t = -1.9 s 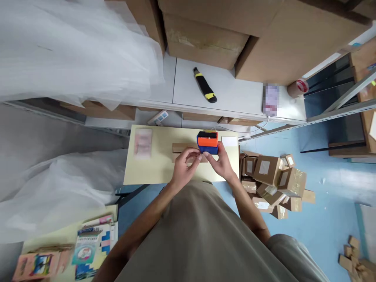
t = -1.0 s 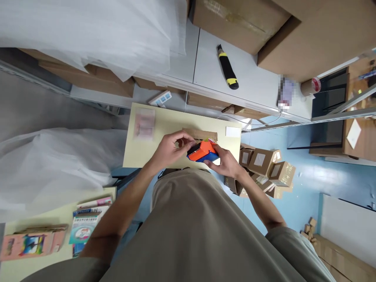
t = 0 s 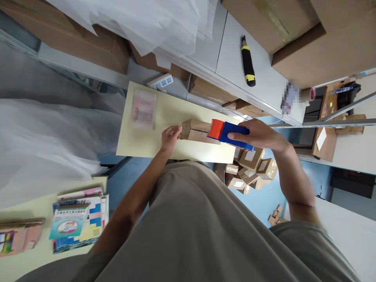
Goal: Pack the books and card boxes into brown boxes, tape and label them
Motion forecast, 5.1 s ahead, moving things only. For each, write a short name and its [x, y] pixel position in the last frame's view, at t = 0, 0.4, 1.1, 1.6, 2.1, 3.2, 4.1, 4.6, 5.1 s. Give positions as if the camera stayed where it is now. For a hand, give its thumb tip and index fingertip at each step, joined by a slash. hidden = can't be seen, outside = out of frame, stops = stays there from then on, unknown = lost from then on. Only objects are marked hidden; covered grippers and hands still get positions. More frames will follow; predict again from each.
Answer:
orange and blue tape dispenser: [229, 134] [219, 133] [222, 134] [231, 136] [225, 137] [224, 137] [226, 140] [238, 134] [274, 87]
small brown cardboard box: [200, 132] [200, 132] [197, 129] [204, 131] [205, 131] [207, 132] [209, 132] [215, 132] [225, 134]
left hand: [183, 126]/[180, 130] [187, 127]/[185, 130] [193, 134]/[196, 125] [192, 136]/[194, 125] [195, 127]/[189, 122] [212, 128]/[208, 118] [214, 128]/[209, 118] [219, 123]/[214, 115] [285, 120]/[288, 109]
right hand: [224, 136]/[239, 143] [213, 134]/[229, 141] [218, 135]/[230, 141] [224, 139]/[236, 142] [220, 138]/[228, 140] [223, 138]/[225, 137] [226, 141]/[229, 141] [239, 137]/[240, 137] [272, 97]/[277, 87]

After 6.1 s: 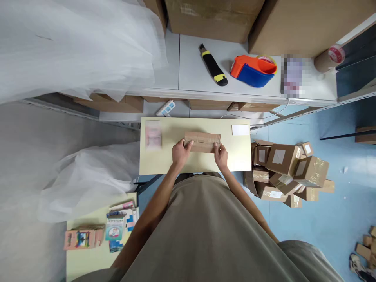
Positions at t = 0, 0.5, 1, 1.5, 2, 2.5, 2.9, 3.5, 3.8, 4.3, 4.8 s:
small brown cardboard box: [202, 143] [204, 133] [197, 144] [197, 139] [197, 141] [196, 136] [198, 133] stops
pink item in white foam pouch: [153, 135] [153, 135] [153, 135] [153, 135] [153, 135] [153, 135] [153, 135] [153, 135] [154, 137] [154, 137] [169, 131]
left hand: [192, 142]/[188, 145] [185, 145]/[187, 142] [179, 152]/[180, 148] [178, 146]/[179, 138] [174, 145]/[176, 144] [174, 138]/[174, 145] [180, 140]/[179, 134] [148, 142]/[147, 138] [151, 143]/[149, 138] [153, 144]/[153, 139] [164, 138]/[167, 137]
right hand: [212, 144]/[212, 144] [220, 147]/[218, 145] [213, 152]/[213, 152] [213, 149]/[213, 144] [219, 144]/[216, 145] [217, 138]/[218, 145] [212, 138]/[213, 141] [156, 146]/[158, 143] [158, 140]/[159, 139] [156, 143]/[158, 143] [174, 140]/[173, 138]

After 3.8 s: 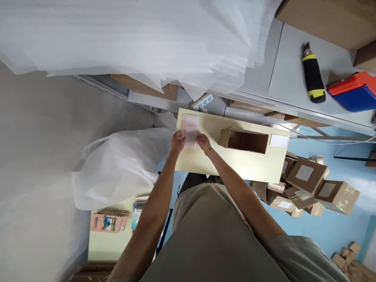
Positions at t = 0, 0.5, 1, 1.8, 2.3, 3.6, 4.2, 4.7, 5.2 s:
small brown cardboard box: [245, 140] [245, 140] [245, 140] [245, 139] [244, 139] [241, 140] [243, 149] [242, 149] [242, 146]
pink item in white foam pouch: [189, 131] [198, 135] [233, 138] [249, 139] [246, 138] hidden hidden hidden hidden
left hand: [185, 136]/[183, 131] [197, 143]/[194, 135] [230, 146]/[225, 142] [240, 138]/[246, 137] [235, 141]/[237, 133] [229, 141]/[230, 134] [231, 146]/[232, 144] [230, 147]/[230, 145] [329, 123]/[330, 121]
right hand: [194, 136]/[194, 134] [202, 142]/[201, 142] [241, 151]/[232, 145] [254, 145]/[259, 131] [261, 146]/[262, 136] [259, 147]/[255, 141] [261, 153]/[257, 151] [259, 154]/[256, 151] [354, 109]/[365, 92]

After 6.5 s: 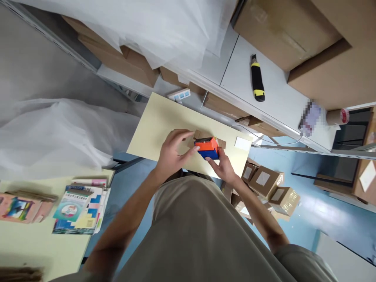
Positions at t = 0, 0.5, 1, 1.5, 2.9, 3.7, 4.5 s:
orange and blue tape dispenser: [207, 147] [200, 148] [198, 159] [218, 151] [227, 155] [223, 153] [240, 158]
small brown cardboard box: [207, 136] [207, 136] [207, 136] [207, 136] [210, 148] [209, 147] [213, 149]
left hand: [198, 146]/[195, 134] [183, 146]/[189, 140] [186, 144]/[186, 148] [185, 134]/[183, 138] [198, 150]/[202, 143] [199, 143]/[195, 144] [199, 143]/[197, 145]
right hand: [206, 157]/[211, 152] [196, 159]/[204, 148] [190, 162]/[201, 162] [206, 149]/[224, 159] [217, 153]/[233, 157] [222, 153]/[225, 149] [239, 160]/[245, 159]

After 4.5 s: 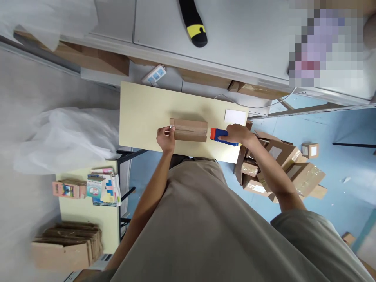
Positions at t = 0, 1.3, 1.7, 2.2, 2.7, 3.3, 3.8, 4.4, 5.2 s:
orange and blue tape dispenser: [223, 136] [228, 130] [265, 26] [254, 20] [245, 62] [218, 128] [192, 134] [186, 150] [205, 162]
small brown cardboard box: [189, 130] [190, 132] [190, 132] [190, 132] [190, 130] [189, 132] [169, 120] [164, 120] [164, 120]
left hand: [172, 126]/[172, 128] [176, 116]/[171, 108] [246, 65]/[262, 28] [180, 102]/[185, 89] [171, 130]/[171, 127] [174, 130]/[176, 130] [152, 130]/[155, 124] [158, 148]/[162, 141] [190, 160]/[191, 161]
right hand: [217, 139]/[228, 137] [225, 135]/[233, 134] [248, 51]/[258, 37] [246, 41]/[249, 33] [229, 86]/[238, 75] [212, 130]/[217, 133] [185, 134]/[190, 138] [182, 156]/[191, 152] [205, 168]/[208, 158]

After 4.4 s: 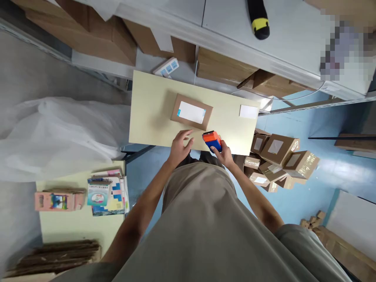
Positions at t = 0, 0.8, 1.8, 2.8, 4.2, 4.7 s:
orange and blue tape dispenser: [213, 141] [228, 153] [229, 133] [222, 137] [206, 140] [226, 144]
small brown cardboard box: [192, 112] [192, 112] [192, 112] [204, 111] [200, 122] [201, 124]
left hand: [193, 138]/[194, 131] [217, 150]/[217, 152] [194, 126]/[194, 126] [204, 125]/[198, 122] [211, 118]/[190, 108] [213, 121]/[196, 108]
right hand: [211, 146]/[215, 143] [229, 159]/[230, 149] [227, 138]/[232, 132] [221, 143]/[223, 136] [209, 142]/[205, 141] [226, 148]/[225, 142]

